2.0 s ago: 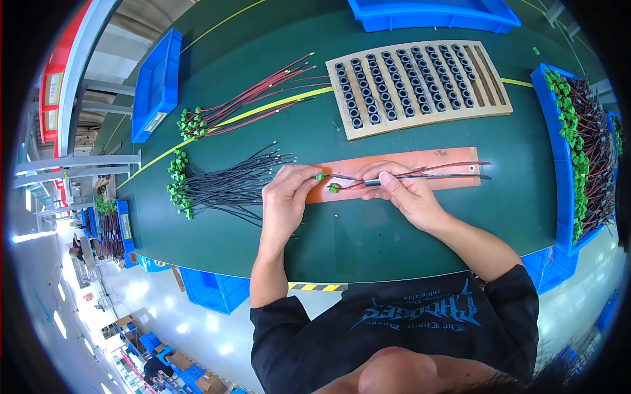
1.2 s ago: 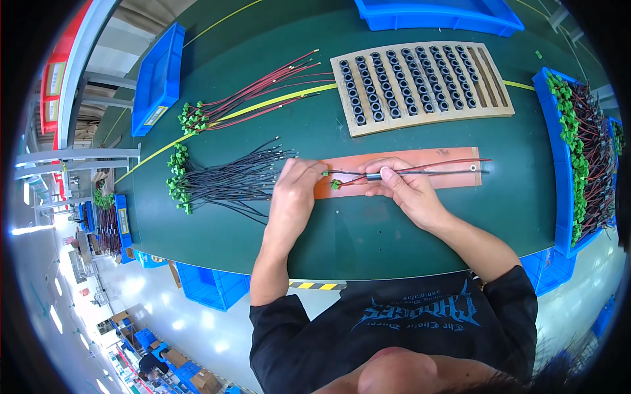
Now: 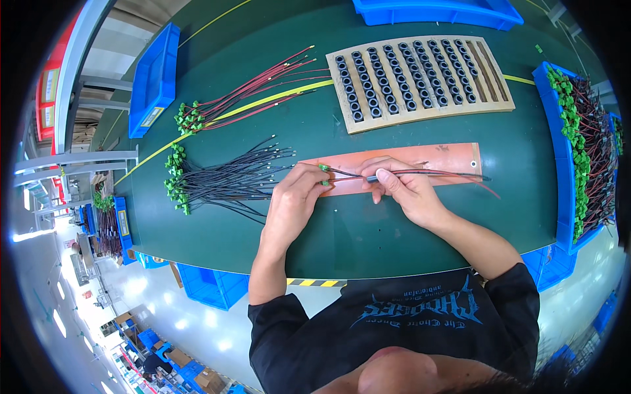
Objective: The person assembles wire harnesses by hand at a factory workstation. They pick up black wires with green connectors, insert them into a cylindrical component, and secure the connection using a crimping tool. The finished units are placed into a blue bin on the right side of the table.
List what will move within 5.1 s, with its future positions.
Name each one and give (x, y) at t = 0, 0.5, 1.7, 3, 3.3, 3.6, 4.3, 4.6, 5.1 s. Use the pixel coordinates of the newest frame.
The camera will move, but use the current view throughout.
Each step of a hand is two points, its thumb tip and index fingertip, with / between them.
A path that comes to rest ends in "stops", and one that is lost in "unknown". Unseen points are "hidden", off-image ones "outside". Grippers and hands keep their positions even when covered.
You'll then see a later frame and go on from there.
red and black wire harness with green connectors and dark cylinder: (374, 178) (368, 172) (367, 147) (409, 136) (406, 135) (406, 134) (416, 140) (413, 142) (415, 145)
left hand: (324, 186)/(326, 175) (324, 181)/(322, 164) (361, 129)/(365, 125) (382, 134)/(379, 130) (387, 137)/(385, 135) (387, 138)/(384, 135) (403, 153)/(402, 145) (402, 151)/(399, 148) (408, 156)/(404, 153)
right hand: (382, 173)/(364, 173) (364, 158)/(356, 164) (368, 151)/(367, 162) (417, 133)/(407, 126) (416, 133)/(407, 127) (416, 133)/(405, 128) (422, 133)/(413, 124) (422, 134)/(422, 126) (423, 134)/(430, 132)

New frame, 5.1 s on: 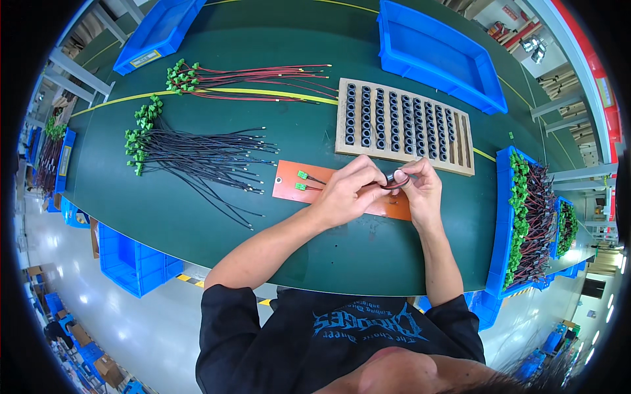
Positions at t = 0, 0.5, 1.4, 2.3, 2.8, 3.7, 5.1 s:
red and black wire harness with green connectors and dark cylinder: (388, 180) (381, 180) (374, 186) (389, 190) (386, 192) (372, 199) (371, 197)
left hand: (380, 187)/(378, 183) (376, 185)/(369, 182) (380, 195)/(376, 174) (384, 193)/(386, 192) (382, 192)/(382, 195) (376, 188)/(380, 178) (364, 202)/(364, 196)
right hand: (396, 173)/(403, 173) (391, 178)/(401, 162) (400, 179)/(397, 178) (409, 185)/(400, 186) (403, 187)/(395, 191) (401, 192)/(398, 198) (414, 198)/(421, 207)

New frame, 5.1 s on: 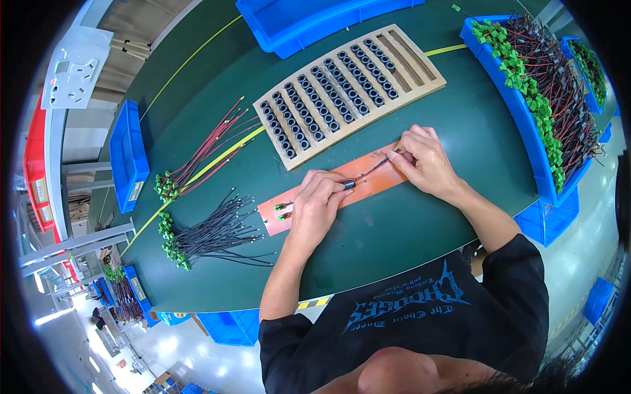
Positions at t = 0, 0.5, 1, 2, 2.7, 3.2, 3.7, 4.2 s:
red and black wire harness with green connectors and dark cylinder: (348, 184) (347, 184) (349, 184) (355, 180) (345, 182) (343, 179) (346, 177) (332, 171)
left hand: (346, 191)/(339, 189) (348, 189)/(344, 175) (351, 189)/(347, 178) (357, 185)/(350, 165) (335, 173)/(335, 164) (335, 176)/(338, 172) (337, 174)/(341, 170) (324, 170)/(320, 151)
right hand: (392, 155)/(407, 158) (394, 155)/(410, 158) (392, 157)/(403, 158) (394, 167)/(397, 146) (355, 188)/(351, 174) (356, 179)/(348, 171) (359, 178)/(355, 177) (343, 176)/(335, 159)

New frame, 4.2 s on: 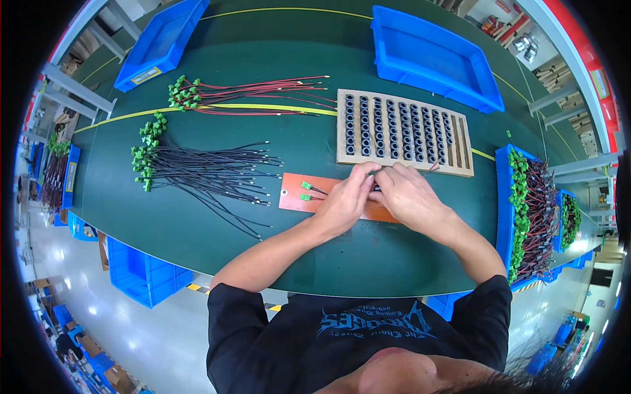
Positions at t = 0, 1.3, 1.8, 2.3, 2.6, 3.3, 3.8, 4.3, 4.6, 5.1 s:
red and black wire harness with green connectors and dark cylinder: (375, 186) (386, 184) (400, 223) (410, 238) (409, 233) (403, 230) (403, 235) (400, 235) (399, 234) (393, 233)
left hand: (369, 181)/(375, 165) (380, 189)/(385, 170) (395, 234)/(398, 219) (404, 239)/(407, 232) (403, 230)/(410, 230) (396, 215)/(407, 230) (401, 234)/(410, 230) (398, 237)/(405, 233) (396, 235)/(405, 233) (390, 223)/(403, 229)
right hand: (380, 196)/(383, 179) (400, 185)/(405, 179) (433, 200)/(429, 184) (440, 191)/(426, 189) (439, 188)/(427, 186) (427, 196)/(417, 212) (433, 186)/(416, 194) (423, 191)/(417, 192) (423, 190)/(423, 194) (404, 210)/(397, 206)

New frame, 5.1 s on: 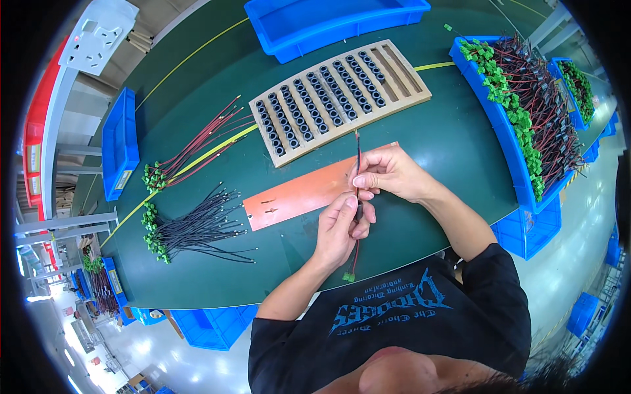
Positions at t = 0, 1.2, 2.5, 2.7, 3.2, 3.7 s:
red and black wire harness with green connectors and dark cylinder: (358, 206) (361, 202) (564, 96) (550, 88) (553, 106) hidden
left hand: (349, 198)/(369, 196) (361, 203)/(375, 196) (337, 213)/(337, 204) (338, 213)/(339, 208) (341, 215)/(342, 211) (344, 215)/(346, 210)
right hand: (355, 179)/(350, 177) (365, 154)/(362, 164) (566, 81)/(564, 90) (551, 81)/(556, 94) (549, 113)/(555, 110) (530, 83)/(536, 85)

